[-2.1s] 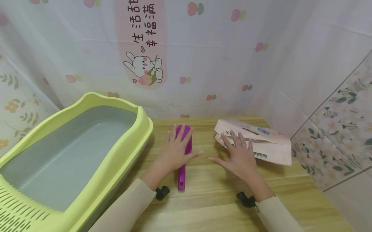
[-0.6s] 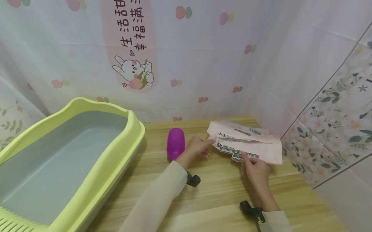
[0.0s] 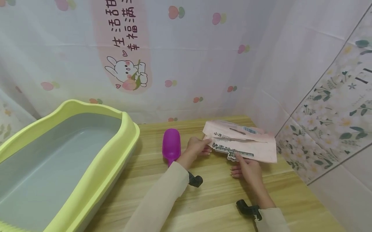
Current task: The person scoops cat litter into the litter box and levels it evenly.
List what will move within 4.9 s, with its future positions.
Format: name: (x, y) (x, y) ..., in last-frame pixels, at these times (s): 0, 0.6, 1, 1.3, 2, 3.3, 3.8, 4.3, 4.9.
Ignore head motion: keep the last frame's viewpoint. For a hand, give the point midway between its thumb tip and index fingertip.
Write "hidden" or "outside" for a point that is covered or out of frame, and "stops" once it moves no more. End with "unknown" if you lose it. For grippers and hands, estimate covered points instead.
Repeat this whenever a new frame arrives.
metal bag clip: (232, 153) (230, 150) (231, 146) (231, 145) (230, 146) (229, 150) (226, 151) (226, 157) (229, 163)
left hand: (212, 143) (209, 139) stops
right hand: (238, 158) (234, 153) (234, 149) (234, 147) (232, 148) (232, 151) (229, 153) (227, 159) (233, 170)

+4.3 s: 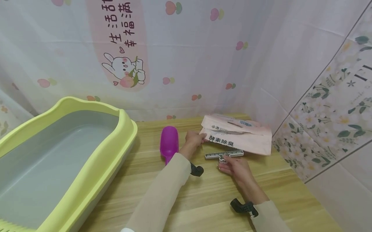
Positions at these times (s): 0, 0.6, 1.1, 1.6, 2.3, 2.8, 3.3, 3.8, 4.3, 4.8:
metal bag clip: (224, 155) (227, 161) (224, 163) stops
right hand: (225, 157) (230, 168) (231, 169) (230, 170) (232, 161) (237, 139) (246, 136) (249, 134) (250, 140) (252, 141)

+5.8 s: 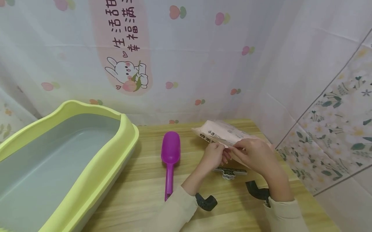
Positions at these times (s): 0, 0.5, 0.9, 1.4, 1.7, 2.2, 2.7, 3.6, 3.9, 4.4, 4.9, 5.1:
left hand: (229, 150) (229, 151) (228, 151) (225, 155) (223, 159) (220, 162) (220, 161) (221, 160) (218, 160) (212, 162) (195, 166) (179, 170)
right hand: (235, 151) (231, 153) (234, 153) (236, 147) (237, 139) (241, 136) (236, 147) (249, 136) (243, 130) stops

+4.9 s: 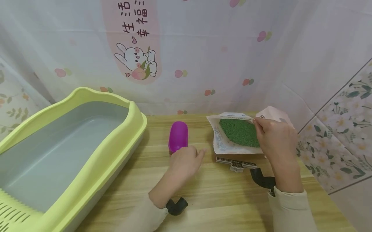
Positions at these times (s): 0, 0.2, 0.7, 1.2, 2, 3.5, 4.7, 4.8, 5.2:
purple plastic scoop: (178, 146) (178, 146) (177, 149) (180, 146) (186, 146) (212, 165) (216, 146) (216, 146) (218, 143)
pink cat litter bag: (246, 135) (245, 134) (244, 135) (244, 137) (245, 140) (239, 138) (238, 134) (237, 135) (241, 135)
left hand: (203, 157) (186, 161) (180, 171) (173, 162) (168, 163) (194, 179) (203, 160) (203, 160) (206, 156)
right hand: (257, 120) (257, 121) (256, 122) (256, 125) (259, 132) (268, 144) (259, 131) (257, 130) (260, 125)

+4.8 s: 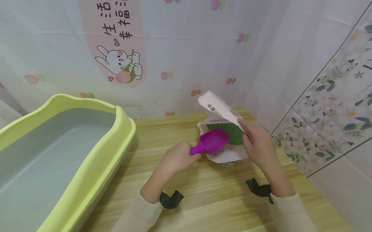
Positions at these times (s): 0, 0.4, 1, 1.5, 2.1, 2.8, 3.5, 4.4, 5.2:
purple plastic scoop: (208, 144) (209, 142) (213, 136) (216, 143) (215, 143) (219, 143) (223, 141) (224, 139) (224, 138)
left hand: (196, 159) (198, 155) (208, 145) (209, 148) (208, 146) (211, 145) (216, 145) (219, 149) (216, 153)
right hand: (244, 126) (246, 121) (248, 121) (249, 120) (248, 120) (248, 120) (250, 120) stops

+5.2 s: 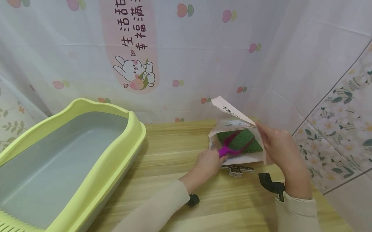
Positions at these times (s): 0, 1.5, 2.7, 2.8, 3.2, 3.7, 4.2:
purple plastic scoop: (232, 146) (202, 157) (123, 155) (118, 157) (115, 159) (118, 151) (126, 149)
left hand: (224, 161) (185, 173) (100, 182) (95, 183) (91, 183) (97, 178) (106, 174)

